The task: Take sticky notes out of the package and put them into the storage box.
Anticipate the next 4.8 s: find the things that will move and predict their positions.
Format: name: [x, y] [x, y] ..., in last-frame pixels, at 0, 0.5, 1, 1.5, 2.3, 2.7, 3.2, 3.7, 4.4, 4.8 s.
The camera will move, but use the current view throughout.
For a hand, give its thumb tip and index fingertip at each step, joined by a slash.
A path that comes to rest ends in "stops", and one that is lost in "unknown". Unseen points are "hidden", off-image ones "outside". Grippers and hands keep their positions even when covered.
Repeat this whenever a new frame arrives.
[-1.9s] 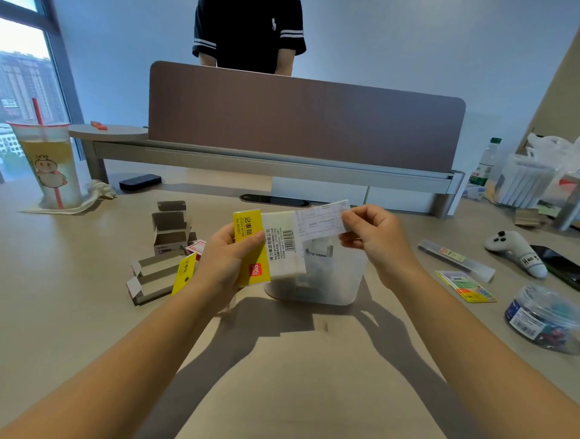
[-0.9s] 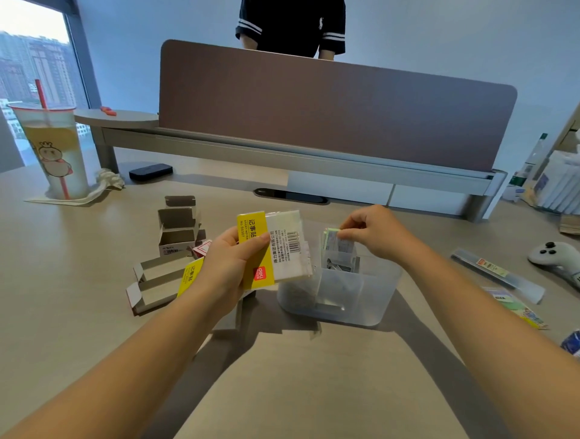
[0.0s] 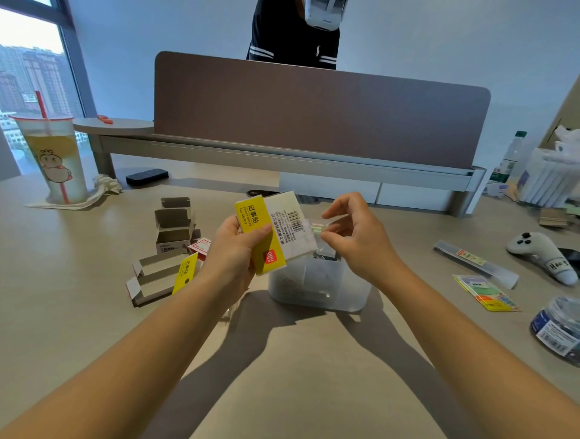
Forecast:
large yellow-topped sticky note package: [275, 232] [277, 222] [274, 219] [250, 218] [246, 220] [250, 226] [244, 235] [206, 286] [197, 283] [186, 291]
pale pink sticky note pad: hidden hidden [310, 223] [328, 204] [326, 222] [320, 237] [316, 240] stops
left hand: [268, 221]/[271, 210] [272, 211]/[276, 197] [266, 211]/[268, 193] [241, 209]/[244, 195] [238, 212]/[241, 201] [241, 217]/[244, 206] [235, 226]/[234, 213] [201, 270]/[175, 241] [232, 326]/[217, 271] [290, 357]/[285, 298]
right hand: [317, 224]/[325, 208] [307, 225]/[307, 230] [307, 217]/[307, 225] [347, 183]/[343, 192] [330, 193]/[330, 201] [321, 227]/[320, 225] [317, 231]/[317, 236] [323, 317]/[316, 295] [307, 348]/[301, 316] [342, 353]/[337, 319]

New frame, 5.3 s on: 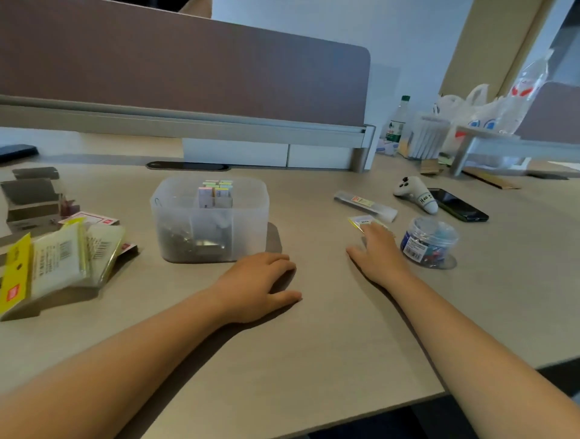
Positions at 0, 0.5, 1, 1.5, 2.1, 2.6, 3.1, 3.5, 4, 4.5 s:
small yellow-topped index tab package: [366, 223] [345, 235] [314, 250] [283, 254] [281, 256] [282, 255] [282, 257] [273, 243] [267, 240] [265, 237]
left hand: [312, 292]/[304, 256] [306, 294]/[302, 259] [295, 263]/[284, 225] [279, 245]/[273, 244] [284, 255]/[274, 253] [284, 253]/[275, 248] [283, 251]/[276, 248] [264, 229]/[270, 222] [256, 226]/[261, 220] [253, 224]/[257, 216]
right hand: [350, 246]/[357, 235] [350, 241]/[355, 221] [329, 226]/[323, 223] [296, 228]/[316, 246] [299, 225]/[307, 247] [300, 229]/[302, 241] [301, 229]/[301, 242] [305, 238]/[312, 241] [311, 236]/[301, 239] [286, 232]/[279, 235]

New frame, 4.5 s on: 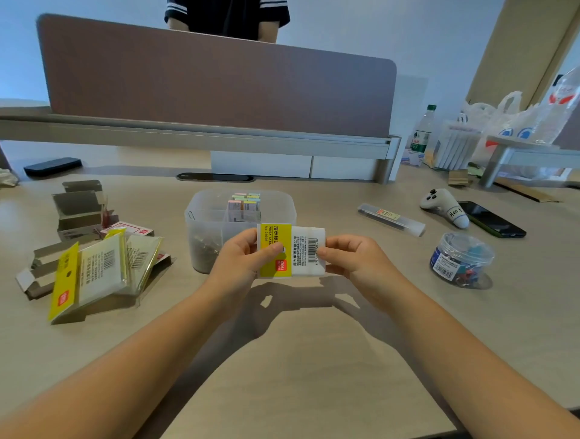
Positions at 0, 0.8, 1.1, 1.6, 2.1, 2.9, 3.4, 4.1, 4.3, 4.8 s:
small yellow-topped index tab package: [292, 251] [212, 247] [196, 242] [205, 249] [213, 252] [209, 250] [210, 251] [115, 263] [124, 269] [132, 265]
multicolored sticky index tabs: hidden [259, 245] [264, 239] [292, 240] [291, 194] [278, 203] [268, 221] stops
left hand: [280, 238]/[285, 230] [186, 232]/[190, 228] [177, 229]/[181, 226] [188, 237]/[191, 234] [192, 237]/[197, 231] [188, 235]/[192, 229] [190, 238]/[194, 233] [86, 252]/[63, 228] [92, 262]/[61, 241] [151, 301]/[138, 254]
right hand: [312, 247]/[306, 250] [270, 238]/[264, 245] [283, 235]/[278, 240] [304, 237]/[309, 223] [296, 181]/[301, 157] [271, 192]/[267, 169] [278, 204]/[273, 200] [219, 310]/[221, 284] [207, 304]/[210, 279] [207, 305]/[209, 283]

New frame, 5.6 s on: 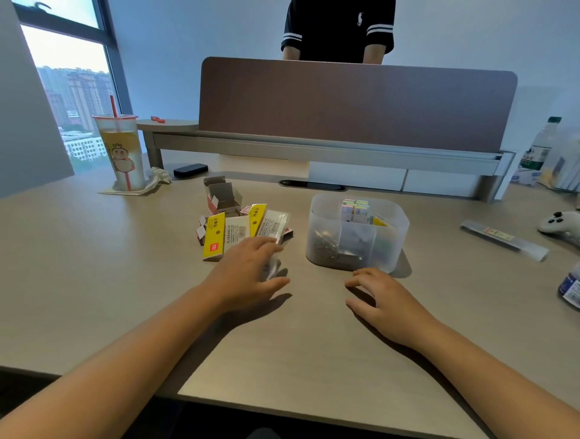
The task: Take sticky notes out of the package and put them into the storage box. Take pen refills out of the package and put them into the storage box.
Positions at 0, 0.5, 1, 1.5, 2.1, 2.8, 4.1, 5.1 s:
translucent pen refill case: [504, 239] [504, 239] [504, 239] [504, 239] [481, 243] [487, 259] [419, 300] [361, 270]
left hand: [294, 275]/[289, 240] [363, 298]/[350, 267] [365, 291]/[355, 261] [455, 320]/[443, 279] [458, 316]/[445, 278] [440, 286]/[434, 256] [365, 276]/[369, 257] [344, 261]/[340, 251]
right hand: [341, 291]/[338, 274] [429, 286]/[426, 284] [425, 287]/[422, 277] [479, 265]/[487, 255] [473, 259]/[490, 239] [505, 271]/[501, 252] [402, 274]/[402, 280] [363, 274]/[354, 262]

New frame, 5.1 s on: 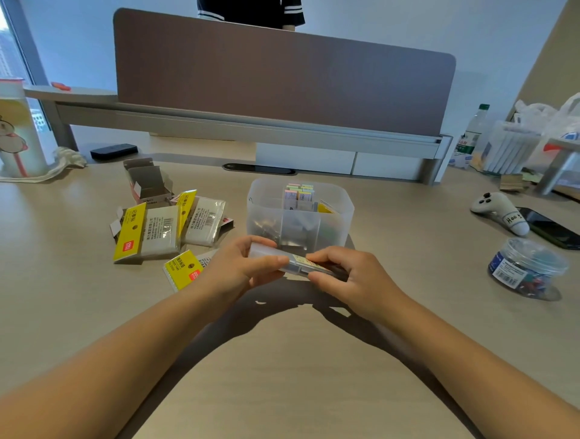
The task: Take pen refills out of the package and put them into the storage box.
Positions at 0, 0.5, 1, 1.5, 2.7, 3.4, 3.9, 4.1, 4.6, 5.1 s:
translucent pen refill case: [302, 264] [295, 264] [295, 261] [308, 269] [283, 306] [299, 302] [303, 298] [303, 295] [298, 285] [295, 287]
bunch of black pen refills: hidden hidden hidden [320, 276] [298, 298] [298, 291] [295, 284] [295, 281] [294, 270] [292, 272]
left hand: [285, 255]/[281, 243] [286, 257]/[280, 246] [283, 261]/[279, 242] [284, 271]/[284, 221] [281, 270]/[296, 248] [287, 269]/[278, 217] [269, 293]/[284, 240] [272, 304]/[285, 242] [285, 299]/[278, 239] [275, 302]/[275, 242]
right hand: [305, 268]/[297, 255] [303, 269]/[300, 269] [299, 264]/[293, 254] [329, 235]/[334, 251] [316, 268]/[298, 265] [299, 286]/[294, 263] [302, 275]/[291, 270] [305, 273]/[293, 269] [305, 282]/[305, 269] [298, 272]/[290, 257]

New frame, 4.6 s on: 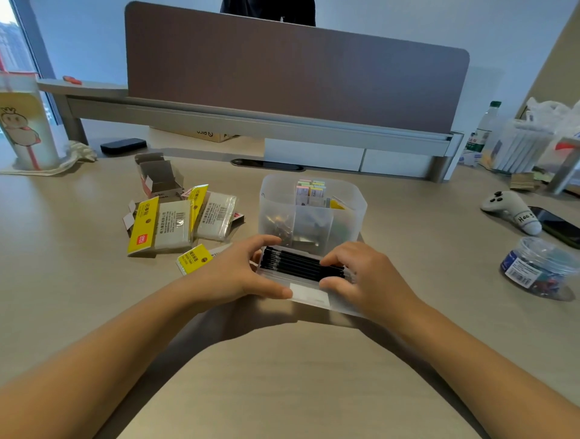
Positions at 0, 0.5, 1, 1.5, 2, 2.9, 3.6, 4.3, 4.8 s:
translucent pen refill case: [312, 281] [310, 282] [309, 282] [309, 280] [308, 282] [308, 276] [277, 265] [236, 245] [195, 207]
bunch of black pen refills: [306, 266] [304, 268] [302, 270] [302, 268] [301, 265] [318, 220] [327, 120] [285, 164] [279, 186]
left hand: [298, 294]/[290, 235] [290, 297]/[287, 238] [289, 292]/[286, 235] [289, 287]/[286, 235] [288, 291]/[292, 245] [276, 283]/[280, 235] [251, 268]/[254, 226] [208, 211]/[200, 214] [163, 185]/[164, 194]
right hand: [318, 278]/[317, 265] [310, 268]/[302, 253] [308, 270]/[298, 252] [308, 275]/[297, 262] [304, 281]/[298, 270] [307, 249]/[315, 250] [297, 127]/[301, 145] [265, 176]/[280, 170] [273, 179]/[291, 145]

